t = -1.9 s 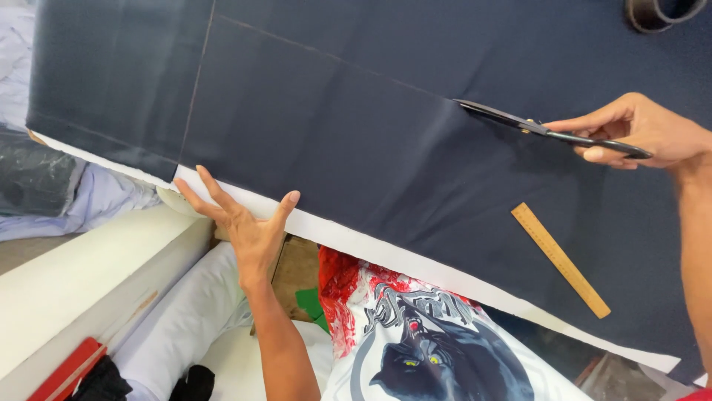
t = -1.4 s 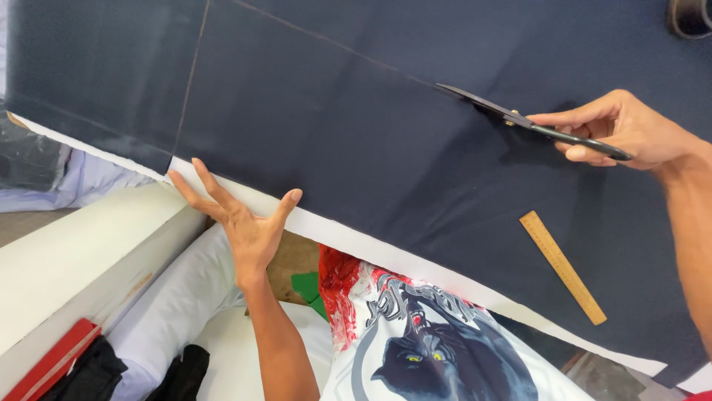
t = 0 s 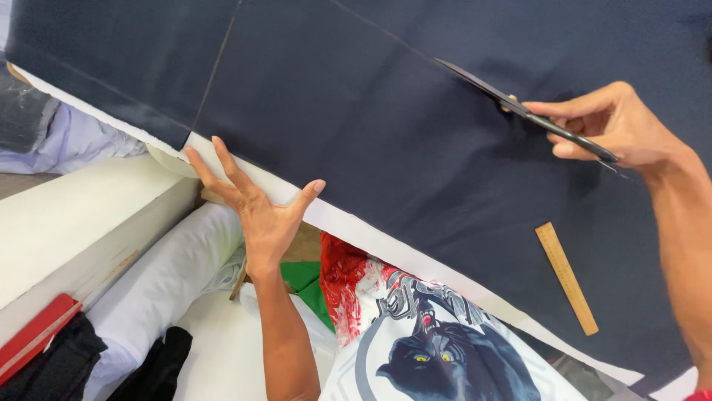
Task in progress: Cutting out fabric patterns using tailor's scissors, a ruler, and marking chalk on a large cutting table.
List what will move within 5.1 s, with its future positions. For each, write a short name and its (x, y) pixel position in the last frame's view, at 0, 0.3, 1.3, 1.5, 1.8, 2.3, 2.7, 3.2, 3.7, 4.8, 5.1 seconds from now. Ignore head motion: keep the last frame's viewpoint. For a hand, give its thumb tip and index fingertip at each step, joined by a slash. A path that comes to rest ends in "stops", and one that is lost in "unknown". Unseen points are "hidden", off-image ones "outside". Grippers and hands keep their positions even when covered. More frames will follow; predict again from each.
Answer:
black tailor's scissors: (521, 110) (513, 110) (489, 94) (487, 94) (471, 79) (459, 67) (451, 65) (432, 54) (416, 44) (434, 59) (535, 146)
left hand: (326, 179)/(215, 137) (328, 181)/(215, 137) (342, 191)/(233, 148) (342, 192)/(233, 149) (341, 192)/(233, 150) (341, 194)/(235, 150) (343, 196)/(237, 152) (345, 198)/(238, 153) (346, 200)/(240, 156) (326, 231)/(229, 183) (247, 225)/(227, 209)
right hand: (553, 160)/(529, 110) (547, 157)/(524, 107) (519, 140)/(496, 91) (517, 142)/(496, 92) (504, 121)/(480, 77) (491, 113)/(466, 66) (480, 109)/(455, 63) (463, 99)/(441, 50) (452, 92)/(424, 41) (476, 114)/(450, 59) (518, 217)/(521, 148)

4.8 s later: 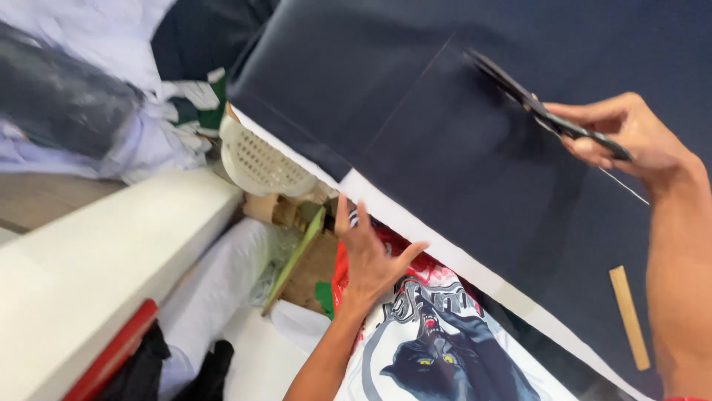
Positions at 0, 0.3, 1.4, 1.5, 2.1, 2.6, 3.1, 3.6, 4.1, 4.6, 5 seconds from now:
black tailor's scissors: (538, 110) (614, 182) (409, 281) (376, 270) (320, 214) (330, 201) (333, 196) (341, 181) (351, 169) (363, 151) (378, 130)
left hand: (423, 243)/(351, 198) (317, 236)/(299, 221) (196, 154)/(197, 148) (183, 95)/(182, 90) (336, 105)/(347, 57) (336, 109)/(348, 55) (337, 112)/(349, 56) (335, 113)/(347, 56) stops
right hand: (578, 155)/(547, 110) (602, 238)/(597, 182) (401, 324)/(418, 282) (366, 315)/(383, 275) (292, 250)/(319, 221) (298, 228)/(328, 204) (303, 227)/(328, 204) (308, 213)/(341, 190) (315, 203)/(352, 179) (329, 185)/(361, 162) (344, 167)/(374, 144)

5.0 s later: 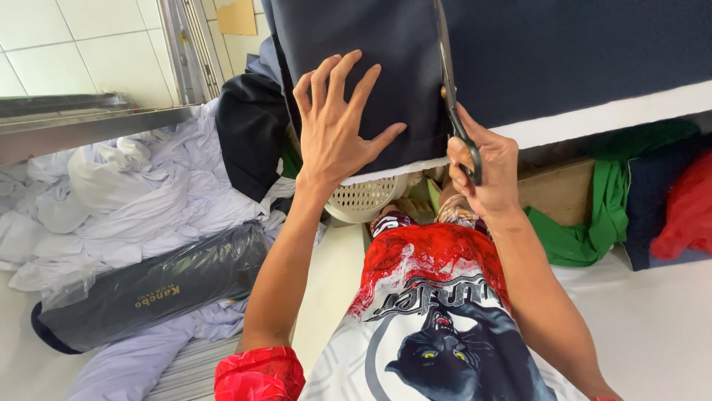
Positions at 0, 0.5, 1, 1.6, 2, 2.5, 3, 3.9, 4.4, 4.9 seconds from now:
black tailor's scissors: (451, 95) (448, 80) (445, 67) (443, 65) (444, 65) (448, 70) (453, 74) (477, 75) (650, 139) outside
right hand: (450, 148)/(455, 107) (452, 132)/(455, 90) (447, 123)/(448, 75) (439, 115)/(451, 72) (441, 112)/(446, 71) (450, 104)/(447, 72) (444, 104)/(445, 69) (448, 95)/(455, 64) (555, 144)/(531, 93) outside

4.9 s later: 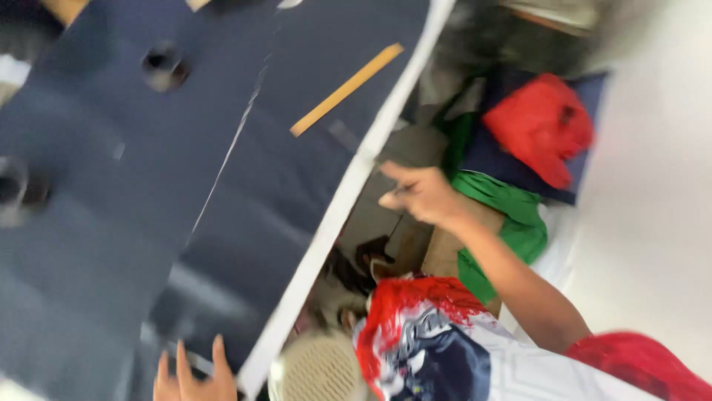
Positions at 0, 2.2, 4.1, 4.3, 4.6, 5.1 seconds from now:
black tailor's scissors: (373, 163) (284, 129) stops
tan notebook with red spine: hidden hidden hidden (74, 48) (93, 98) (139, 177)
folded white cloth: hidden hidden hidden (107, 4) (146, 51) (155, 51)
left hand: (214, 335)/(172, 341) (486, 26)/(488, 20) (352, 157)/(347, 152) (355, 177)/(348, 171) (354, 243)/(345, 240) (330, 307)/(320, 304)

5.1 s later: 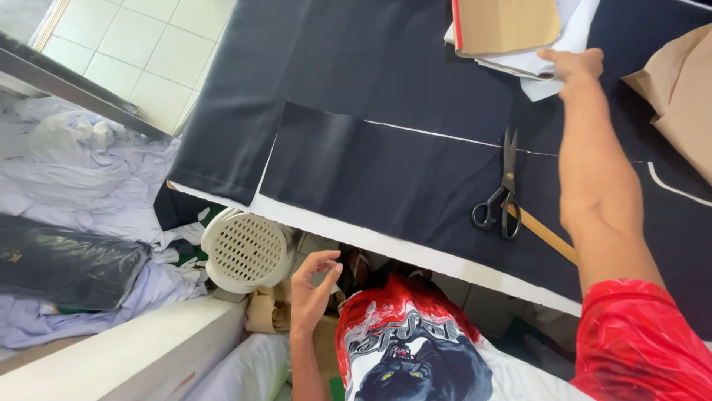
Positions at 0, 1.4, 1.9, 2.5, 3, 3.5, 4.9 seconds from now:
black tailor's scissors: (507, 185) (507, 185) (507, 185) (522, 179) (504, 183) stops
folded white cloth: (562, 45) (556, 28) hidden hidden hidden hidden hidden
left hand: (340, 265)/(341, 255) (345, 266)/(344, 255) (287, 190)/(281, 181) (290, 181)/(273, 171) (323, 171)/(324, 160) (482, 228)/(486, 224) (553, 255)/(559, 248)
right hand: (541, 49)/(572, 54) (603, 84)/(584, 70) (582, 227)/(579, 225) (491, 198)/(520, 187) (581, 281)/(585, 275) outside unknown

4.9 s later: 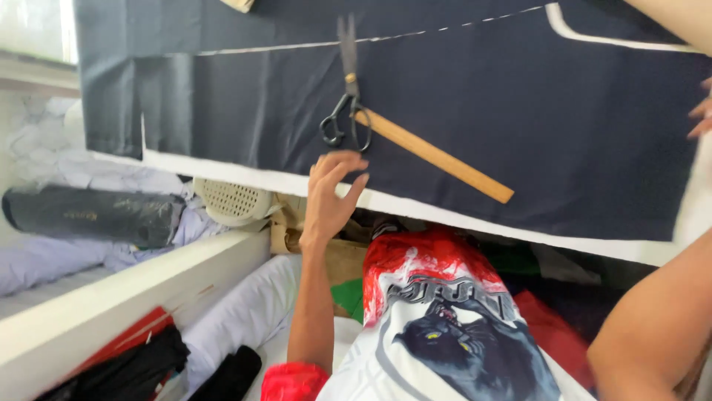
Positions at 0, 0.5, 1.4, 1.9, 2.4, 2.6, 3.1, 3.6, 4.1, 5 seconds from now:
black tailor's scissors: (350, 89) (442, 72) (416, 94) (468, 85) stops
wooden ruler: (434, 155) (483, 176) (512, 180) (641, 206) (639, 208) (641, 209) (643, 216) (638, 214) stops
orange tailor's chalk: hidden (540, 246) (601, 233) (587, 281) (563, 276) (562, 276) (578, 285) (635, 269) (649, 266) (657, 263)
left hand: (363, 170)/(365, 161) (426, 126)/(436, 83) (407, 148)/(412, 111) (608, 162)/(635, 141) (665, 230)/(699, 212) (671, 229)/(702, 215) (679, 227)/outside (675, 225)/outside (669, 227)/outside (667, 228)/outside

